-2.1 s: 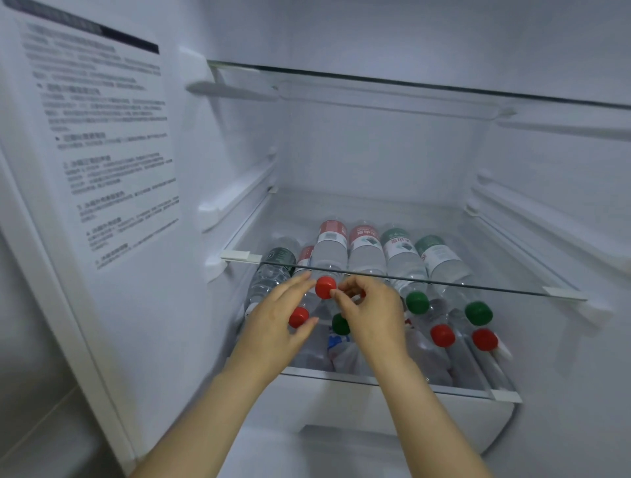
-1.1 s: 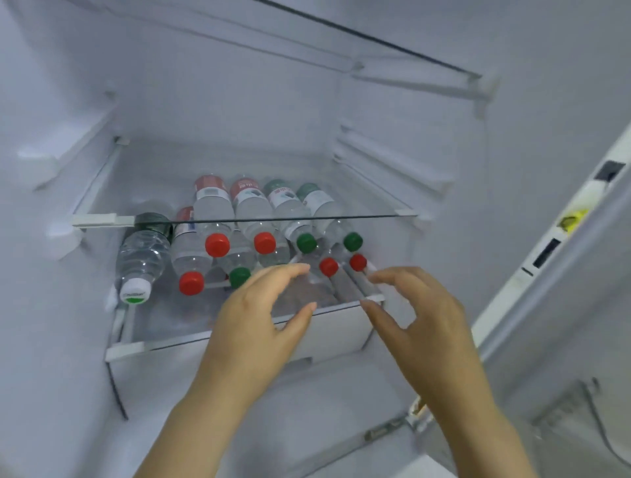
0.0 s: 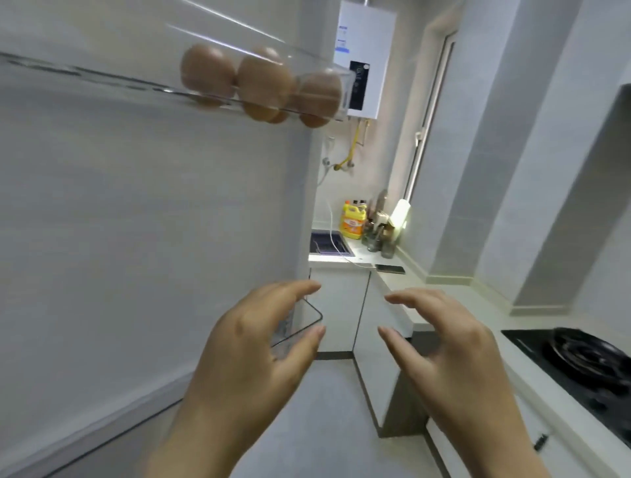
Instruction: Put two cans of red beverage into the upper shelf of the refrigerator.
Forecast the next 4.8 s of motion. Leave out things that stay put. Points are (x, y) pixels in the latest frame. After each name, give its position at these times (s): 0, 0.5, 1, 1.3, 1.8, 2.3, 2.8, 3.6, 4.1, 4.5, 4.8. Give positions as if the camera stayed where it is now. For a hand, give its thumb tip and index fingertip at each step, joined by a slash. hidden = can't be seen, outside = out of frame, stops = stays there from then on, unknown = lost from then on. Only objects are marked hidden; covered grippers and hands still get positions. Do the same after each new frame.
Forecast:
left hand: (326, 331)/(328, 286) (536, 424)/(551, 380) outside outside outside outside outside outside outside outside outside
right hand: (378, 335)/(379, 300) outside outside outside outside outside outside outside outside outside outside

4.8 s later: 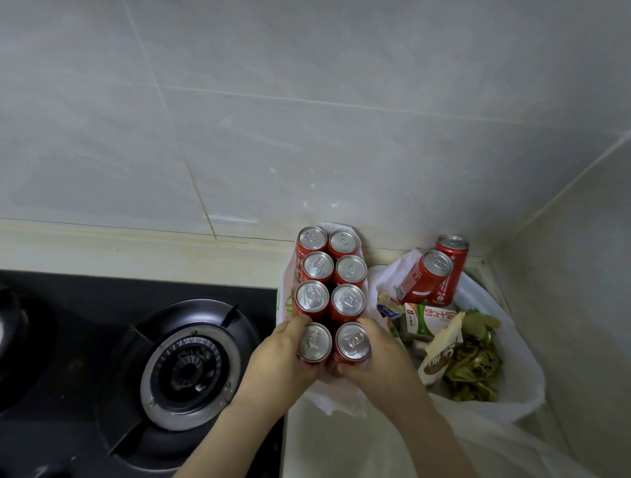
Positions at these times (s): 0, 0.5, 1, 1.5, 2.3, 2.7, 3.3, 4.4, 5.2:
red cola can: (314, 348) (308, 343) (268, 337) hidden hidden hidden hidden hidden hidden
red cola can: (351, 348) (360, 344) (361, 364) hidden hidden hidden hidden hidden hidden
left hand: (327, 359)/(319, 322) (323, 371)/(321, 319) (281, 368)/(246, 292) unknown
right hand: (336, 362)/(346, 336) (346, 360)/(356, 332) (334, 382)/(375, 310) unknown

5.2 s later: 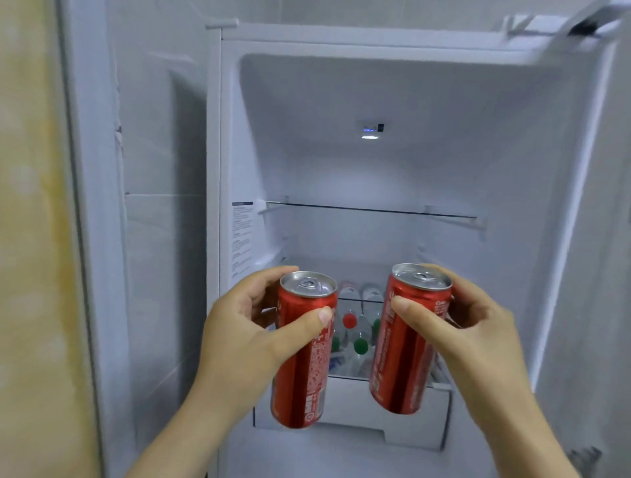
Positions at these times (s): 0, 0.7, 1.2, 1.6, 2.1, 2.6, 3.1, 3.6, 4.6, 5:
red cola can: (303, 349) (332, 266) (335, 256) (337, 253) (342, 251) (356, 248) (374, 244) (380, 242) stops
red cola can: (409, 338) (385, 268) (376, 259) (374, 258) (381, 255) (394, 251) (401, 247) stops
left hand: (327, 327)/(310, 278) (349, 249)/(329, 226) (348, 240)/(333, 220) (350, 240)/(339, 226) (351, 261)/(340, 247) (364, 254)/(352, 243) (382, 249)/(372, 241) (387, 249)/(382, 241) (381, 256)/(377, 255) (385, 259)/(381, 253)
right hand: (394, 311)/(407, 278) (378, 251)/(391, 234) (370, 240)/(382, 227) (369, 240)/(382, 228) (369, 268)/(384, 258) (383, 262)/(397, 257) (392, 257)/(403, 253) (394, 255)/(410, 251) (397, 261)/(398, 261) (400, 265)/(402, 258)

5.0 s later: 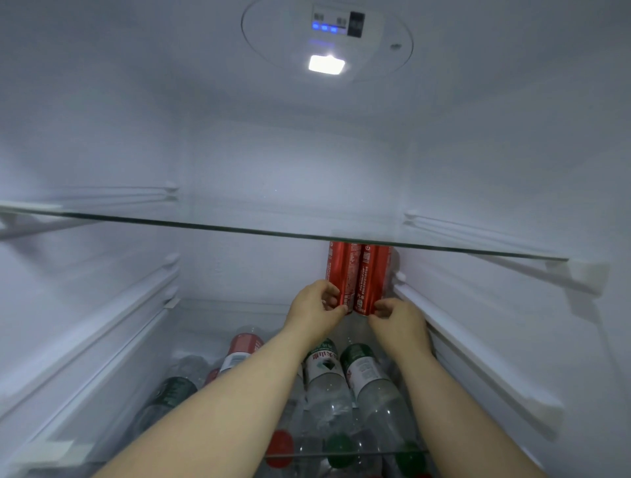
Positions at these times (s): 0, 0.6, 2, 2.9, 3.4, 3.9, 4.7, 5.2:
red cola can: (343, 275) (351, 276) (346, 302) hidden hidden hidden hidden hidden
red cola can: (373, 278) (381, 278) (394, 308) hidden hidden hidden hidden hidden
left hand: (346, 304)/(340, 292) (343, 304)/(343, 288) outside unknown

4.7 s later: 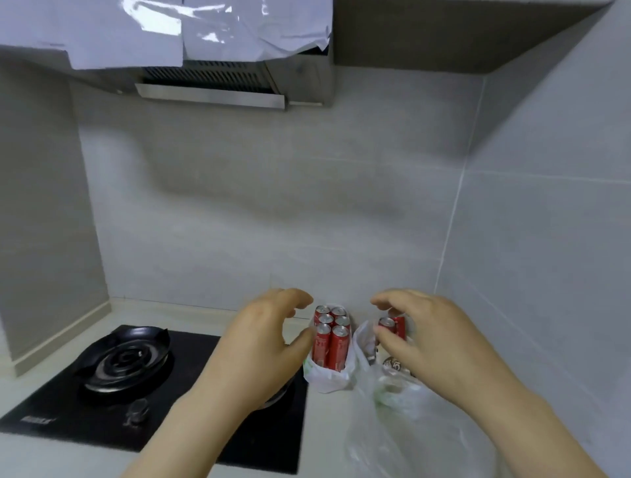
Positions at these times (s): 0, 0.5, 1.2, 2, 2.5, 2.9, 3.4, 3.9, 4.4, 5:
red cola can: (321, 345) (321, 345) (321, 345) (323, 335) (323, 341) (323, 344) (321, 346) (321, 314) (309, 245) (270, 210)
red cola can: (338, 348) (338, 348) (338, 348) (338, 341) (339, 346) (340, 350) (342, 353) (344, 317) (347, 241) (314, 207)
left hand: (317, 320)/(319, 289) (301, 300)/(308, 290) (329, 313)/(331, 303) (325, 328)/(325, 319) (325, 333)/(324, 322) (333, 334)/(323, 327) (330, 337)/(324, 326) (325, 311)/(324, 292) (319, 229)/(311, 211) (275, 186)/(271, 173)
right hand: (373, 324)/(367, 306) (340, 310)/(335, 301) (361, 313)/(356, 305) (338, 333)/(339, 315) (336, 336)/(338, 321) (336, 343)/(338, 329) (336, 345)/(339, 335) (338, 311)/(343, 296) (337, 227)/(348, 213) (305, 183)/(311, 173)

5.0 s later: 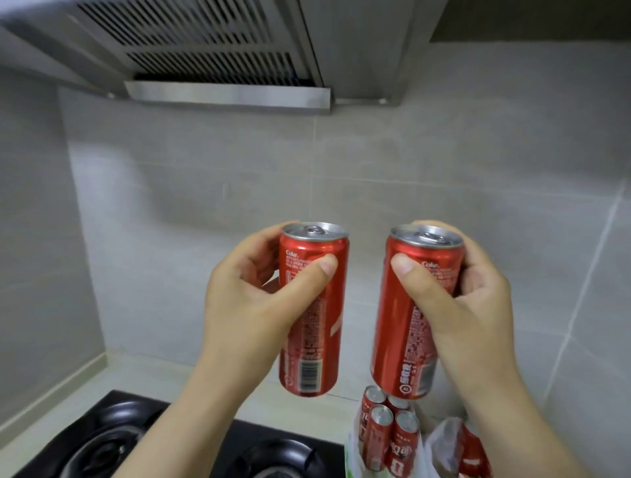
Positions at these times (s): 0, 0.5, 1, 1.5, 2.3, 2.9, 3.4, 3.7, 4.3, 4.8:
red cola can: (312, 309) (289, 418) hidden hidden hidden hidden hidden hidden hidden hidden
red cola can: (415, 310) (424, 369) hidden hidden hidden hidden hidden hidden hidden hidden
left hand: (328, 266)/(317, 229) (306, 330)/(268, 270) unknown
right hand: (405, 264)/(408, 231) (410, 316)/(375, 255) unknown

